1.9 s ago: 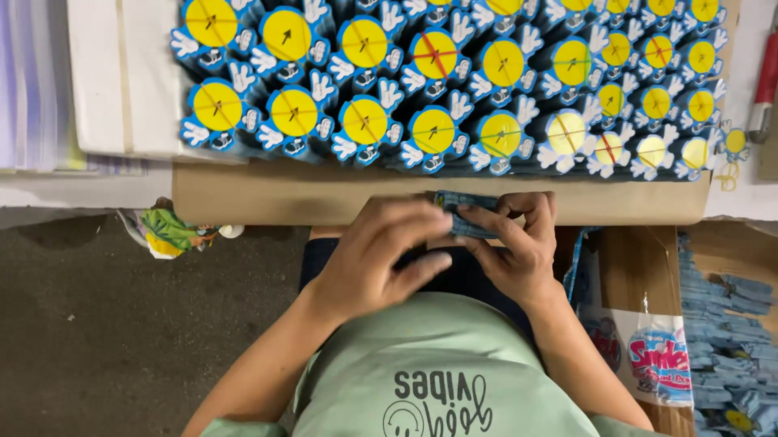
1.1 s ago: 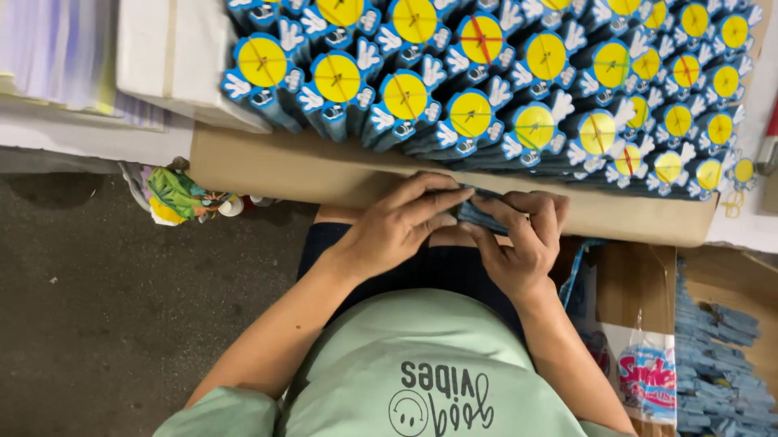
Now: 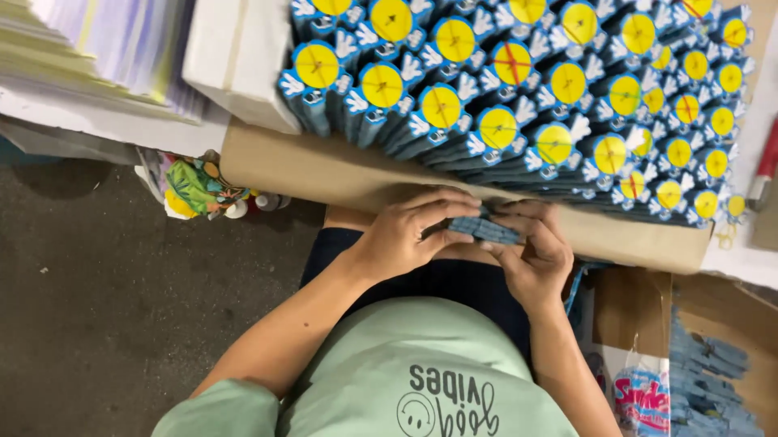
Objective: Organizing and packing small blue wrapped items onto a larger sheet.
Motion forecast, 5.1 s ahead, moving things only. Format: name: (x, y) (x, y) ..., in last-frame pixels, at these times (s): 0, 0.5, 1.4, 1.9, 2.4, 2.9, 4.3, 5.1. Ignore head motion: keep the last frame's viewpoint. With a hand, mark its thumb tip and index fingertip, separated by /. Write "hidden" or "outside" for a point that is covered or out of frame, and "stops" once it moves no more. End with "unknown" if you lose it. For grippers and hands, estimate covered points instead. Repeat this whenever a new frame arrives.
left hand: (468, 241)/(476, 215) (462, 235)/(468, 212) (472, 233)/(478, 209) (474, 245)/(481, 217) (464, 234)/(462, 178) (451, 244)/(464, 190) (442, 234)/(469, 202) (436, 230)/(464, 199)
right hand: (479, 243)/(497, 221) (475, 238)/(490, 217) (479, 238)/(496, 218) (482, 241)/(503, 221) (474, 246)/(502, 200) (477, 249)/(500, 212) (459, 240)/(463, 225) (463, 240)/(479, 209)

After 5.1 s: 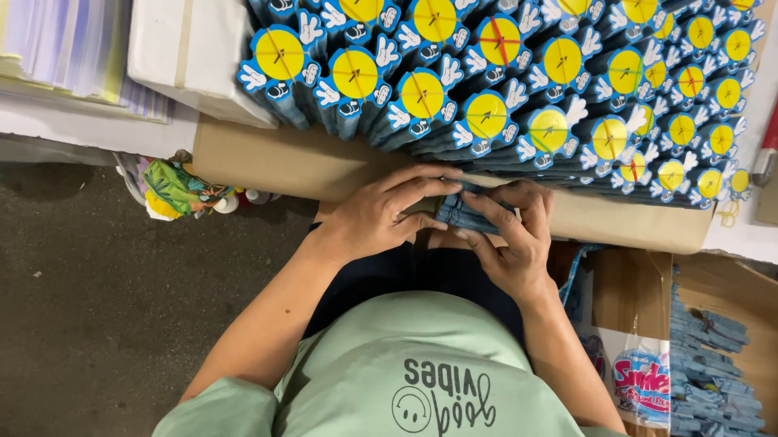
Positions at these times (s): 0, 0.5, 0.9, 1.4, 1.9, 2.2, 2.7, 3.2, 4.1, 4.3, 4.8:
left hand: (428, 220)/(456, 188) (442, 232)/(450, 197) (446, 235)/(460, 195) (452, 230)/(465, 191) (458, 236)/(466, 192) (453, 232)/(467, 195) (456, 232)/(467, 193) (460, 233)/(468, 190) (465, 242)/(483, 200) (465, 241)/(488, 199) (472, 245)/(489, 206)
right hand: (457, 229)/(473, 197) (457, 230)/(470, 199) (456, 228)/(459, 218) (462, 225)/(481, 193) (463, 227)/(490, 192) (465, 228)/(488, 194) (472, 232)/(500, 202) (477, 233)/(508, 222) (476, 240)/(499, 208) (476, 241)/(499, 205) (477, 249)/(499, 221)

